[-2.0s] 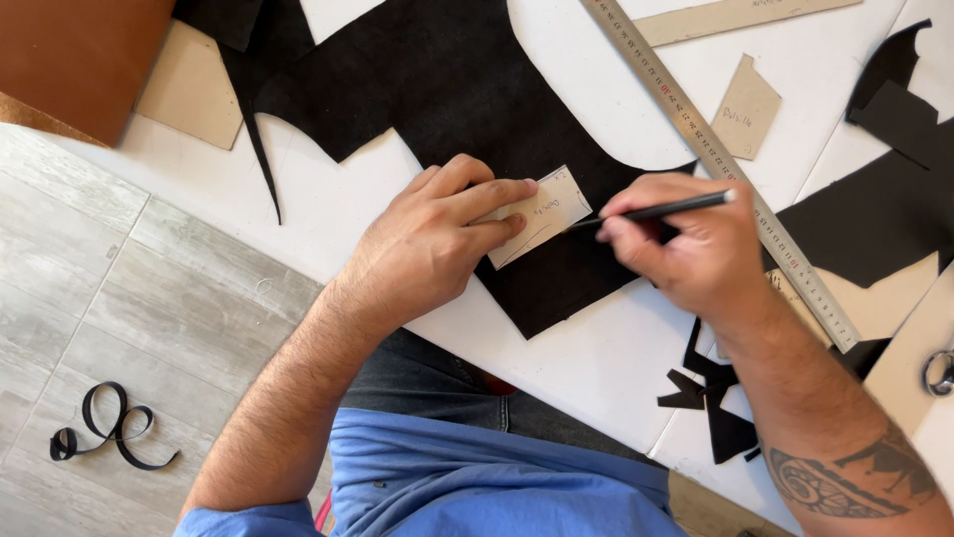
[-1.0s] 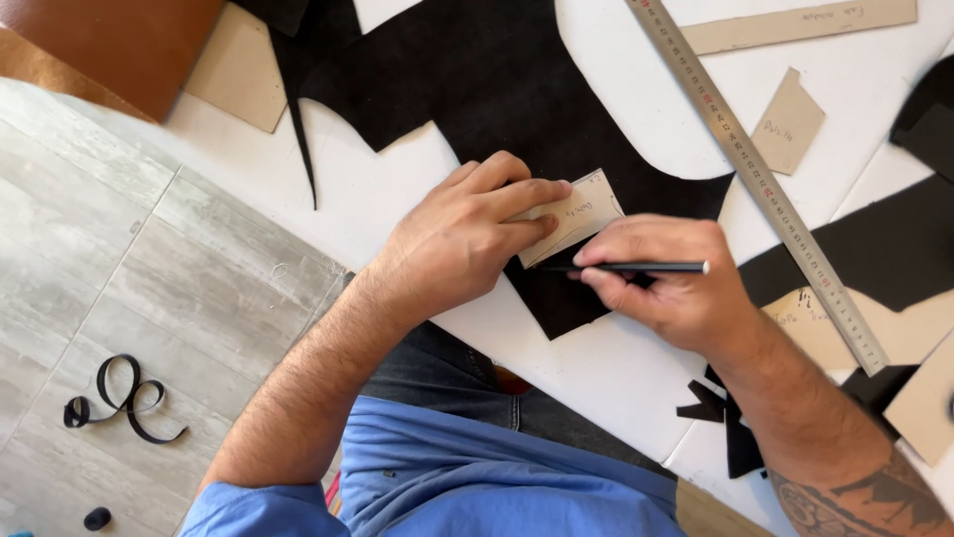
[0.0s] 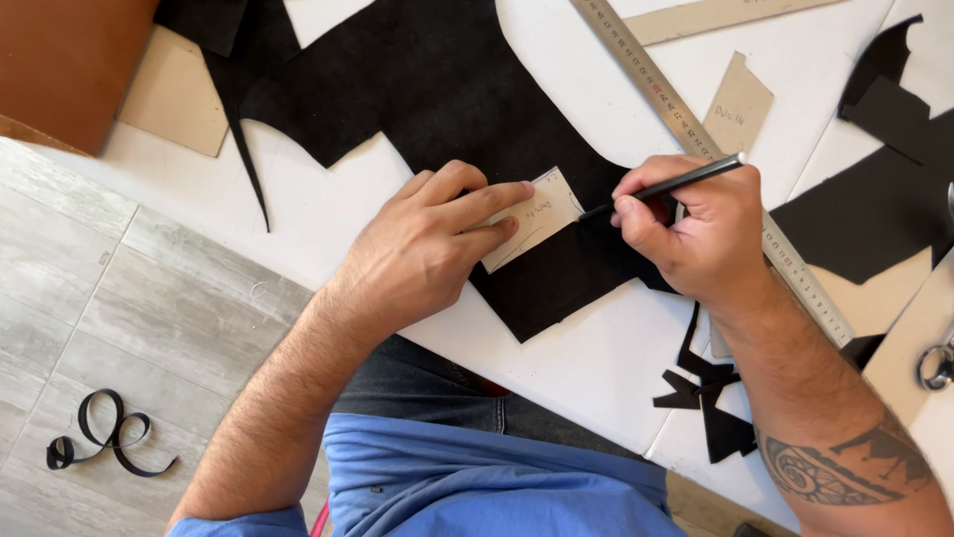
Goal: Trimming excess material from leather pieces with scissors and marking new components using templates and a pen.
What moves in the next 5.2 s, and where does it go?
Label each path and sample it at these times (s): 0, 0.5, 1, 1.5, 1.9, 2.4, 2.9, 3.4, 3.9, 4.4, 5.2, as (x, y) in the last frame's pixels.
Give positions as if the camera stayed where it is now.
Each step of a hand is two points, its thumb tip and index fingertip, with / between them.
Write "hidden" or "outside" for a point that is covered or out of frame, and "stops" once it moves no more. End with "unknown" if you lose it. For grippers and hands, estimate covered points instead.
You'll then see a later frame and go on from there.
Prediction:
black pen: (663, 186) (669, 179) (695, 172) (676, 193) (659, 214) (647, 216) (651, 217) (630, 208) (632, 208) (679, 195) (649, 122)
left hand: (488, 220)/(506, 225) (493, 219)/(510, 222) (494, 221)/(510, 224) (488, 218)/(508, 223) (490, 218)/(510, 222) (491, 220)/(511, 222) (480, 223)/(504, 226) (481, 223)/(507, 230) (514, 239)/(506, 254) (589, 326)/(529, 231) (607, 350)/(535, 234)
right hand: (626, 194)/(617, 211) (634, 185)/(626, 203) (655, 173)/(640, 188) (637, 191)/(632, 214) (621, 198)/(622, 213) (611, 197)/(612, 209) (615, 200)/(614, 213) (595, 189)/(591, 194) (589, 190)/(592, 193) (637, 174)/(631, 174) (608, 116)/(604, 144)

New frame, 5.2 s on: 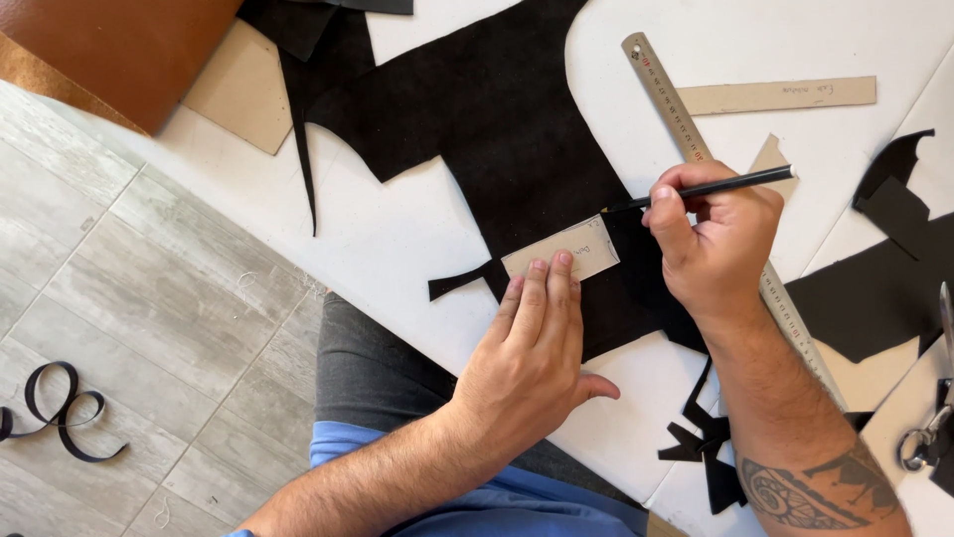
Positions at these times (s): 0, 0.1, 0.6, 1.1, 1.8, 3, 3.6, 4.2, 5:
black pen: (699, 189) (695, 191) (690, 192) (611, 224) (614, 219) (576, 261) (575, 274) (578, 279) (582, 287)
left hand: (623, 395)/(572, 275) (623, 393)/(572, 275) (620, 389)/(572, 274) (616, 386)/(567, 275) (614, 388)/(565, 277) (624, 392)/(562, 287) (621, 399)/(565, 292) (632, 424)/(564, 305) (630, 422)/(563, 318)
right hand: (664, 179)/(651, 201) (660, 183)/(646, 205) (647, 186)/(644, 194) (567, 224)/(565, 231) (571, 217)/(569, 226) (533, 254)/(533, 260) (531, 264)/(535, 277) (534, 269)/(538, 282) (540, 284)/(550, 303)

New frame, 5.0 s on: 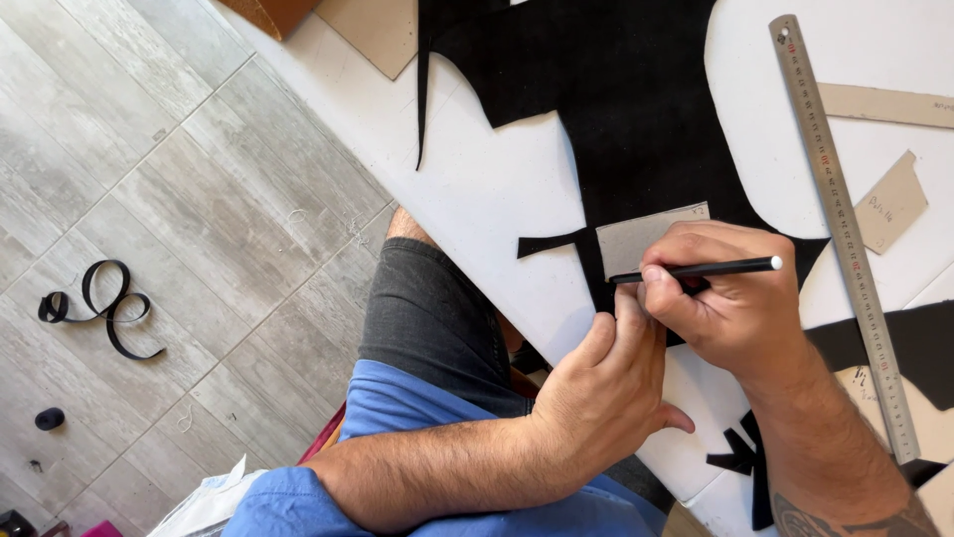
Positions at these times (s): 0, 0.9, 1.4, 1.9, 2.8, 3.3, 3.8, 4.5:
black pen: (695, 270) (868, 246) (783, 264) (791, 266) (717, 306) (832, 302) (820, 438) (950, 512)
small rectangular cardboard template: (654, 242) (654, 242) (654, 242) (654, 242) (654, 242) (654, 242) (657, 241) (718, 154)
left hand: (693, 420)/(647, 303) (633, 320)/(670, 271) (594, 240)/(654, 227) (600, 243)/(651, 228) (601, 241)/(649, 231) (602, 246)/(649, 236) (633, 300)/(694, 212) (715, 188)/(782, 89)
right hand: (650, 259)/(653, 282) (854, 226)/(836, 234) (759, 253)/(741, 266) (762, 249)/(746, 265) (672, 301)/(669, 296) (789, 297)/(786, 283) (820, 480)/(853, 451) outside

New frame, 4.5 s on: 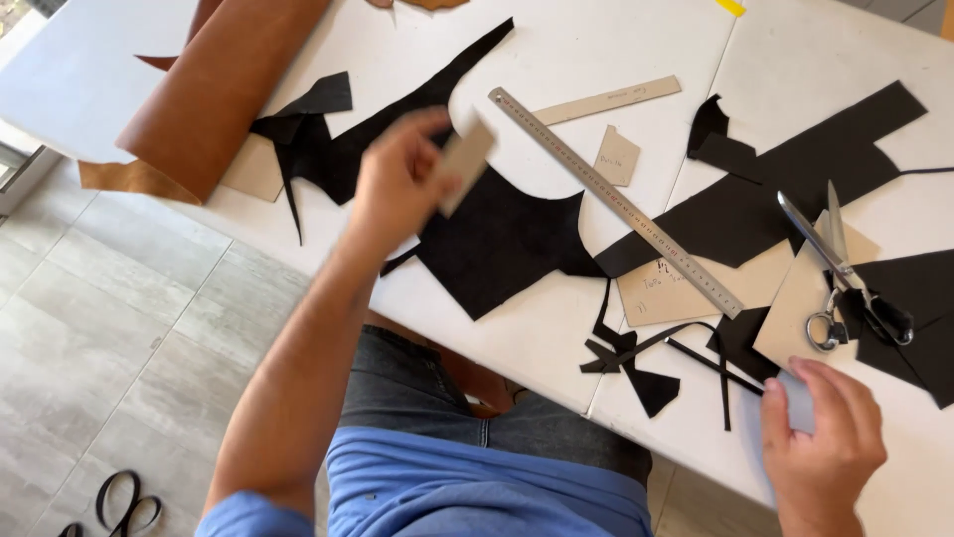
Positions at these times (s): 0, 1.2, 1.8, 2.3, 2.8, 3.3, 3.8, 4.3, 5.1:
small rectangular cardboard template: (462, 164) (488, 103) (488, 103) (488, 103) (488, 103) hidden hidden hidden hidden
large irregular black leather piece: (462, 201) (414, 217) (418, 209) (419, 211) (416, 213) (420, 227) (417, 230) (424, 233) (433, 236)
large metal scissors: (845, 274) (839, 274) (801, 307) (759, 345) (606, 372) (567, 325) (584, 350) (570, 328) (587, 353)
left hand: (452, 178)/(447, 118) (434, 298)/(407, 273) (464, 334)/(430, 276) (451, 347)/(409, 280) (457, 333)/(443, 292) (467, 340)/(464, 321) (465, 342)/(461, 322) (464, 345)/(461, 326) (435, 329)/(405, 285)
right hand: (784, 375)/(792, 365) (828, 332)/(882, 286) unknown

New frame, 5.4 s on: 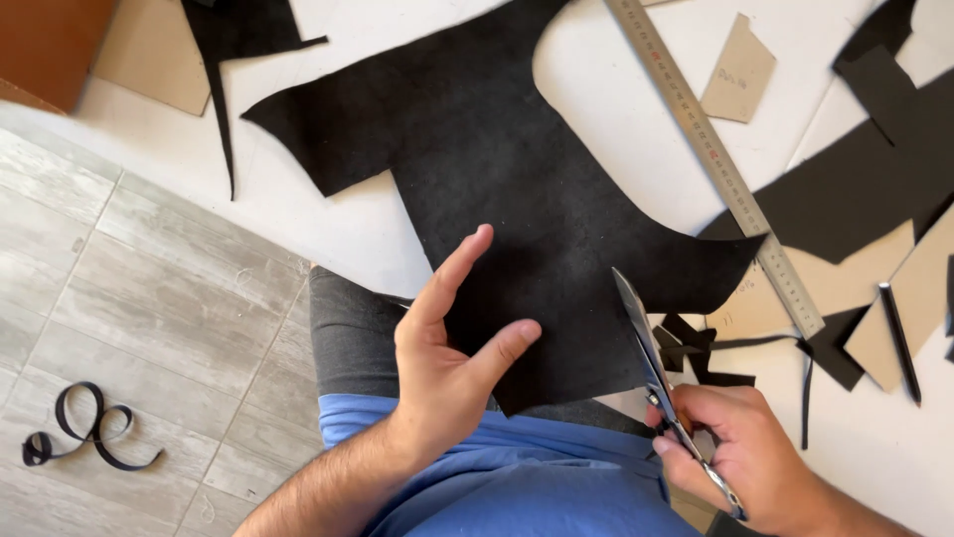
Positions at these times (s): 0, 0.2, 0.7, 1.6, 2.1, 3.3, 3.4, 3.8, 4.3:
large irregular black leather piece: (492, 164) (520, 190) (515, 195) (517, 199) (513, 199) (518, 211) (518, 209) stops
left hand: (531, 325)/(477, 238) (540, 340)/(473, 251) (538, 351)/(469, 255) (544, 352)/(473, 252) (542, 352)/(475, 260) (547, 363)/(483, 275) stops
right hand: (654, 438)/(647, 427) (655, 451)/(654, 442) (649, 443)/(655, 444) (655, 436)/(663, 438) (645, 431)/(660, 432) (641, 424)/(658, 426) (643, 421)/(658, 425) (647, 420)/(664, 427) (641, 420)/(653, 418)

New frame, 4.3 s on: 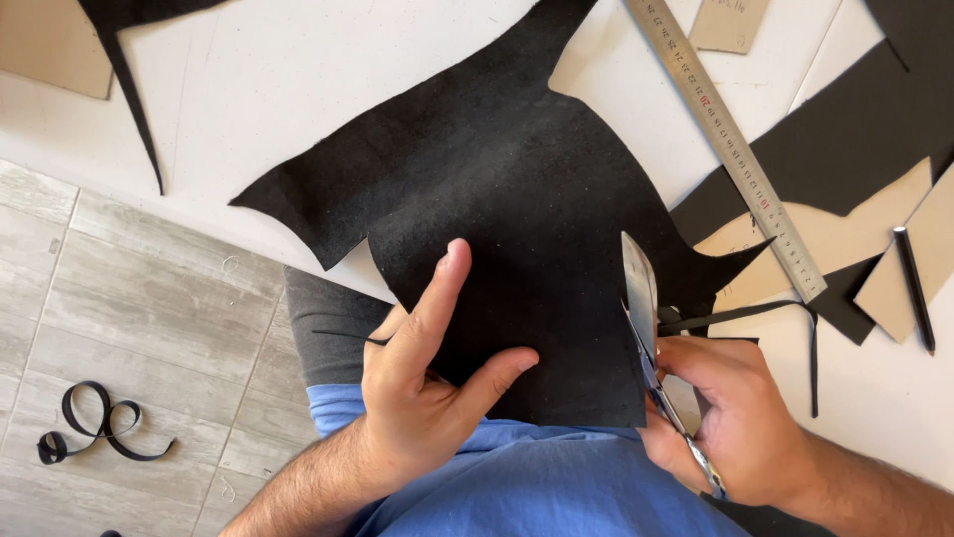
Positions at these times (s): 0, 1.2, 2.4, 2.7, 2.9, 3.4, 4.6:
large irregular black leather piece: (489, 182) (508, 182) (494, 194) (498, 212) (526, 249) (567, 298) (562, 298)
large metal scissors: (651, 373) (651, 361) (664, 412) (744, 452) (722, 445) (673, 442) (686, 451)
left hand: (530, 352)/(447, 262) (540, 362)/(471, 279) (478, 361)/(464, 229) (451, 384)/(471, 245) (464, 432)/(489, 275) (479, 475)/(526, 330) (476, 464)/(525, 332)
right hand: (631, 404)/(644, 399) (616, 400)/(640, 385) (668, 458)/(655, 445) (764, 511)/(731, 459) (759, 496)/(723, 453) (704, 495)/(683, 475) (701, 491)/(692, 472)

